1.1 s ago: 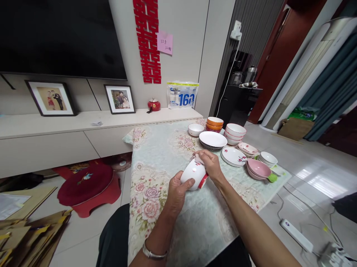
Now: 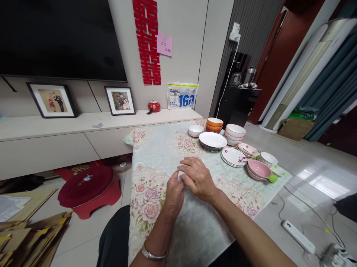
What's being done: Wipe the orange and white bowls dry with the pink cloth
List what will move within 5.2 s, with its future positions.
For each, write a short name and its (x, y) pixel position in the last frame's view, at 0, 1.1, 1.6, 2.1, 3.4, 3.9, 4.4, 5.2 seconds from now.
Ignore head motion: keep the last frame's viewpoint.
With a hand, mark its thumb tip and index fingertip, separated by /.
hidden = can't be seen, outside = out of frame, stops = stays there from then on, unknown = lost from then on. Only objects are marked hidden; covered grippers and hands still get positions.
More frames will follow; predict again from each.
white bowl with red rim and pattern: (183, 177) (195, 177) (196, 174) (200, 179) (200, 176) (186, 172) (195, 172) (193, 172)
pink cloth: (180, 176) (198, 161) (205, 161) (209, 163) (211, 162) (183, 169) (208, 164) (211, 174)
left hand: (190, 176)/(188, 169) (194, 179)/(191, 178) (193, 180)/(192, 175) (195, 179)/(197, 179) (194, 180)/(196, 173) (190, 176)/(189, 167) (194, 179)/(194, 172) (179, 171)/(181, 164)
right hand: (184, 174)/(177, 168) (199, 159)/(195, 161) (205, 153)/(198, 156) (207, 155)/(209, 161) (208, 154)/(209, 162) (188, 175)/(182, 165) (209, 158)/(202, 159) (210, 159)/(205, 166)

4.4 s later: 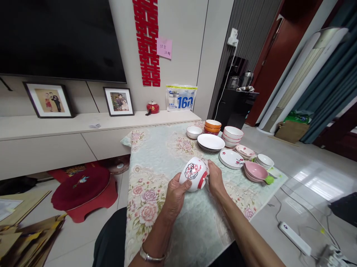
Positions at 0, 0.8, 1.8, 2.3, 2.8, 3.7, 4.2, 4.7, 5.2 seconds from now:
white bowl with red rim and pattern: (194, 174) (191, 174) (186, 174) (191, 177) (187, 169) (180, 157) (180, 158) (180, 157) (183, 158)
pink cloth: (206, 166) (209, 176) (196, 186) (191, 179) (184, 174) (179, 165) (179, 166) (183, 160) (183, 167)
left hand: (192, 181)/(192, 173) (178, 173)/(180, 166) (180, 172)/(181, 167) (189, 176)/(189, 171) unknown
right hand: (207, 160)/(200, 161) (208, 161)/(203, 168) (197, 190)/(194, 185) (190, 184)/(186, 177) (183, 181)/(178, 178) (183, 171)/(180, 170) (183, 175)/(176, 171) (178, 171)/(179, 168) (182, 174)/(183, 174)

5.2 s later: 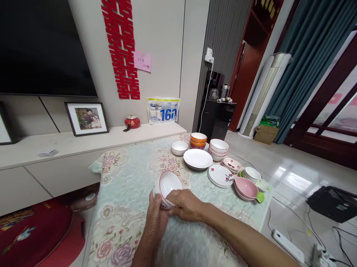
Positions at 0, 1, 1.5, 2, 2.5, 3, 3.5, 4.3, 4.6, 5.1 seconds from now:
white bowl with red rim and pattern: (168, 189) (164, 192) (159, 192) (159, 192) (162, 186) (178, 142) (178, 143) stops
pink cloth: (168, 202) (169, 205) (181, 197) (184, 215) (184, 209) (184, 209) (184, 209) (184, 209) (180, 223) outside
left hand: (161, 191)/(162, 182) (152, 192)/(161, 185) (142, 194)/(154, 185) (143, 193)/(155, 184) (148, 192)/(162, 184) (167, 191)/(172, 189) (169, 189)/(172, 190) (167, 190)/(170, 189) (170, 193)/(170, 190) (171, 243)/(170, 232)
right hand: (168, 212)/(169, 210) (163, 222)/(162, 212) (186, 198)/(179, 199) (179, 212)/(176, 201) (171, 198)/(168, 201) (181, 146)/(181, 148) (179, 145)/(179, 146) (174, 166)/(169, 164) (186, 229)/(177, 217) (194, 266)/(183, 265)

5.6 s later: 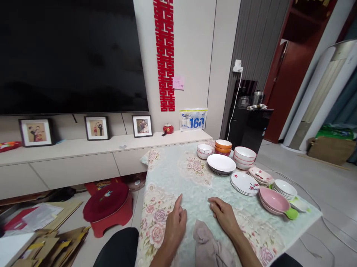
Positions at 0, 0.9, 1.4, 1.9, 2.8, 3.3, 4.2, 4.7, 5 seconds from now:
white bowl with red rim and pattern: (205, 149) (205, 149) (205, 149) (205, 149) (205, 149) (205, 149) (204, 149) (193, 152) (186, 153)
small white bowl: (204, 155) (204, 155) (204, 155) (204, 155) (204, 155) (204, 155) (204, 155) (193, 158) (186, 160)
left hand: (183, 209)/(180, 195) (179, 218)/(175, 196) (178, 217)/(174, 197) unknown
right hand: (211, 203)/(207, 202) (222, 209)/(219, 189) (222, 208)/(220, 188) (222, 208)/(220, 189) (218, 210)/(210, 196) (212, 201)/(209, 198) (206, 146)/(208, 145) unknown

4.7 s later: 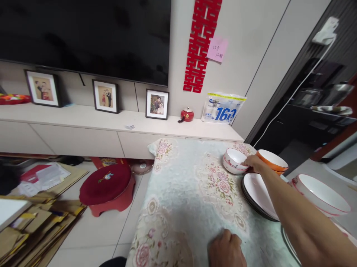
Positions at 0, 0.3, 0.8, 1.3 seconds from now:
white bowl with red rim and pattern: (220, 159) (210, 158) (192, 158) (180, 161)
small white bowl: (218, 168) (208, 169) (190, 169) (178, 172)
left hand: (233, 250)/(241, 246) (236, 251)/(242, 246) (241, 258)/(243, 247) (229, 251)/(239, 246)

